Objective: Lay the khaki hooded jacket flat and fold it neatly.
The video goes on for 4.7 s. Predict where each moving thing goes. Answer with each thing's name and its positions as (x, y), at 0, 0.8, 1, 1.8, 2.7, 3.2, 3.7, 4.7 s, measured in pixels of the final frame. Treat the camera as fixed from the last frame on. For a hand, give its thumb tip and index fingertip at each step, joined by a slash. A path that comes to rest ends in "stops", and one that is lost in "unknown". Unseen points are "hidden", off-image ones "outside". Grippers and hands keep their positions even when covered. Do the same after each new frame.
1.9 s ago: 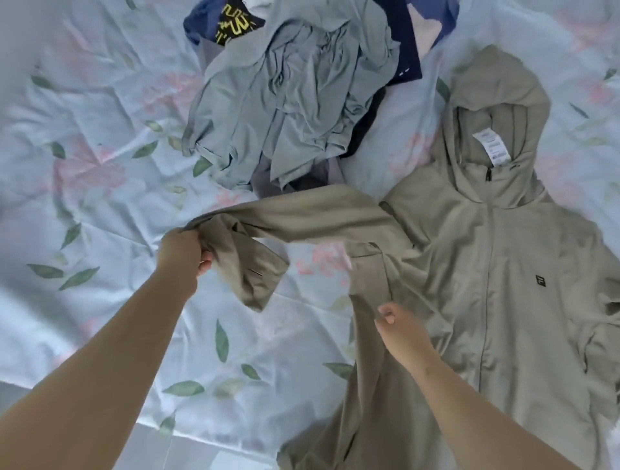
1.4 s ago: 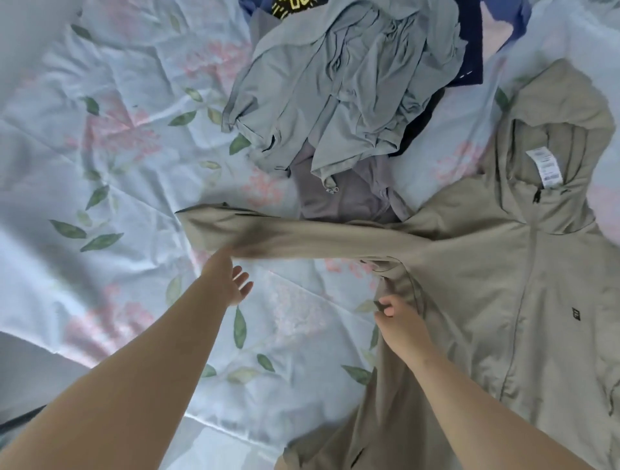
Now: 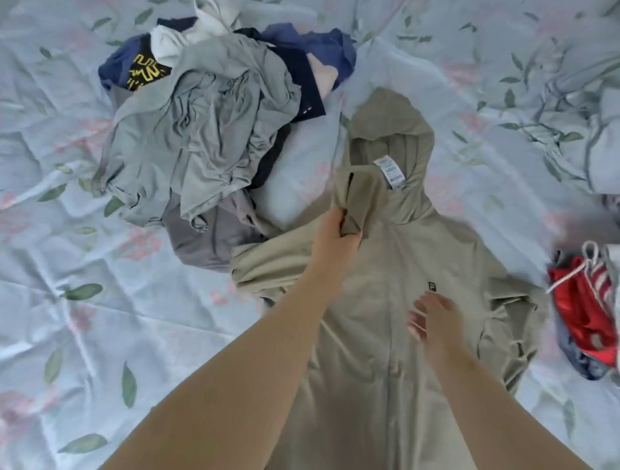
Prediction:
khaki hooded jacket: (392, 310) (389, 310) (390, 305) (392, 305) (397, 315) (391, 292) (385, 277) (379, 301)
left hand: (357, 231)/(364, 220) (338, 298)/(326, 304) (336, 291)/(316, 305) (334, 318)/(337, 316) (303, 306)/(301, 301) (255, 308)/(260, 292) (299, 266)/(288, 265) (336, 276)/(334, 247)
right hand: (420, 302)/(424, 300) (471, 306)/(470, 305) (513, 306)/(517, 309) (552, 343)/(553, 336) (420, 291)/(411, 278) (319, 243)/(318, 251) (324, 264)/(334, 263) (385, 278)/(394, 274)

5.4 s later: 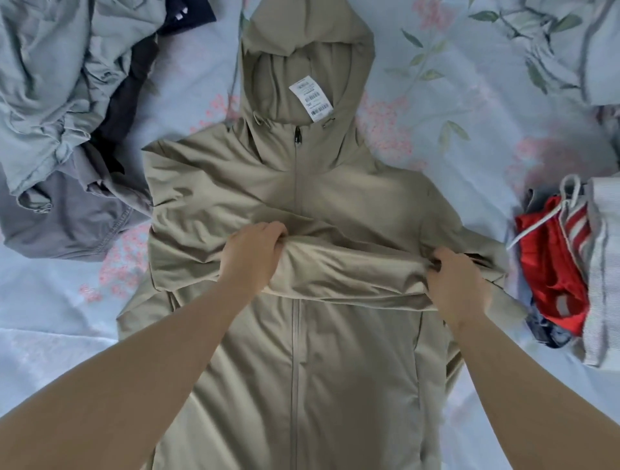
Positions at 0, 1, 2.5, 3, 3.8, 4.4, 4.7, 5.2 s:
khaki hooded jacket: (298, 281) (330, 291) (336, 287) (346, 291) (321, 287) (332, 293) (330, 310) (310, 289)
left hand: (277, 233)/(281, 229) (316, 273)/(311, 236) (328, 247)/(341, 232) (342, 243)/(337, 233) (387, 285)/(392, 256) (351, 224)/(340, 219) (378, 240)/(376, 231) (210, 210)/(243, 227)
right hand: (434, 268)/(430, 255) (536, 260)/(538, 270) (552, 219)/(543, 214) (501, 219)/(497, 210) (558, 272)/(562, 267) (434, 292)/(429, 290) (475, 235)/(475, 243) (414, 275)/(412, 251)

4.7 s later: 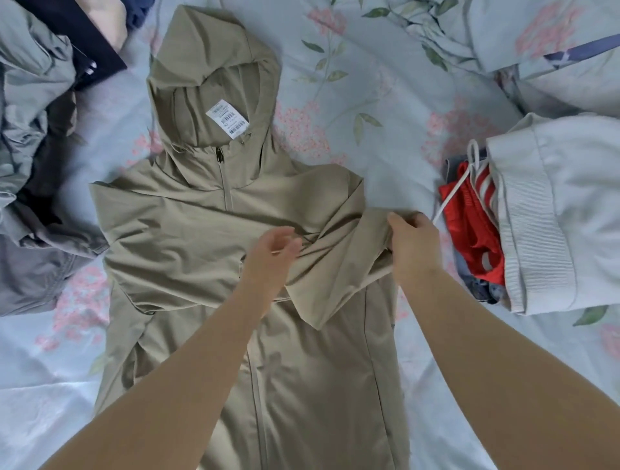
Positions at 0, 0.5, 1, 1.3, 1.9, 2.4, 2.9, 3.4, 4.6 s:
khaki hooded jacket: (266, 310) (242, 294) (259, 303) (250, 265) (253, 280) (245, 289) (247, 290) (239, 296) (241, 288)
left hand: (299, 236)/(297, 228) (128, 240)/(166, 249) (282, 229)/(294, 225) (331, 226)/(329, 232) (310, 213)/(300, 206) (212, 229)/(216, 230) (243, 251)/(242, 214) (199, 313)/(190, 304) (182, 241)/(165, 215)
right hand: (391, 213)/(390, 221) (344, 262)/(341, 240) (392, 276)/(384, 246) (400, 282)/(395, 277) (390, 273)/(389, 251) (358, 246)/(349, 237) (328, 249)/(320, 227) (328, 273)/(322, 268) (361, 273)/(364, 245)

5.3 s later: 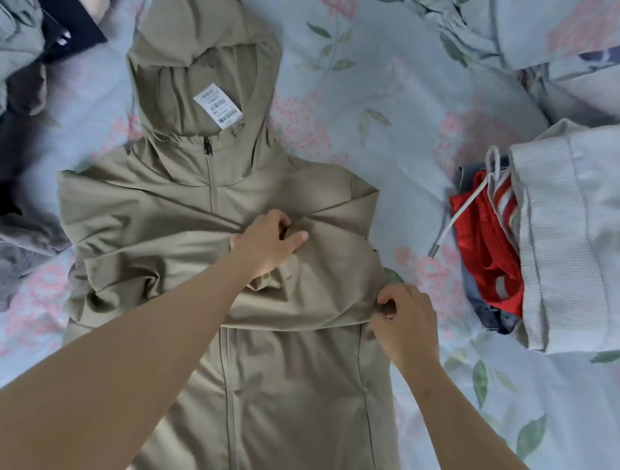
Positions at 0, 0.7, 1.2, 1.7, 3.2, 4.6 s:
khaki hooded jacket: (237, 300) (225, 297) (206, 299) (168, 310) (206, 276) (169, 291)
left hand: (301, 230)/(290, 227) (156, 273)/(146, 257) (52, 281)/(54, 259) outside (151, 208)/(159, 189) (122, 172)/(126, 149)
right hand: (384, 316)/(376, 304) (241, 284)/(236, 249) (223, 282)/(235, 239) (167, 249)/(172, 240) (219, 193)/(223, 174) (185, 221)/(155, 193)

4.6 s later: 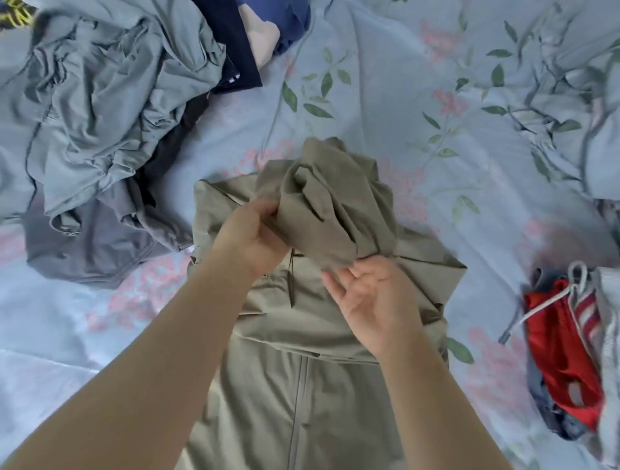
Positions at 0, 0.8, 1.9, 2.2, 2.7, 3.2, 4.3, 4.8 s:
khaki hooded jacket: (310, 325) (301, 404) (294, 433) (316, 363) (314, 311) (323, 275) (315, 290) (319, 289)
left hand: (285, 208)/(298, 193) (253, 386)/(253, 366) outside (139, 337)/(163, 337) (234, 273)/(192, 248) (197, 181)/(201, 182) (136, 342)/(147, 338) (303, 252)/(299, 219)
right hand: (342, 269)/(340, 244) (354, 404)/(353, 405) outside (466, 412)/(456, 410) (394, 299)/(394, 306) (442, 209)/(439, 201) (440, 412)/(441, 423) (316, 349)/(322, 355)

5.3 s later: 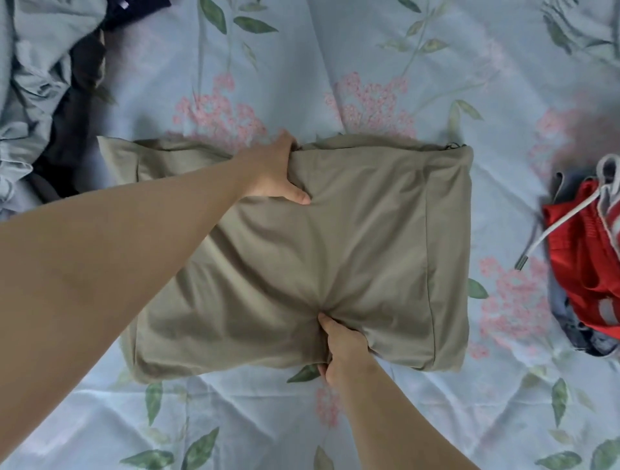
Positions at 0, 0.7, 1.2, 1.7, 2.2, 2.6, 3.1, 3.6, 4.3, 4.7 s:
khaki hooded jacket: (305, 257) (302, 276) (315, 330) (324, 448) (318, 443) outside outside outside outside outside
left hand: (311, 200)/(296, 150) (273, 200)/(277, 191) outside/(82, 234) outside (251, 434)/(235, 423) outside outside outside outside outside
right hand: (313, 313)/(325, 320) (328, 335)/(330, 317) (575, 302)/(585, 296) outside/(414, 466) (372, 434)/(391, 412) outside outside outside outside outside

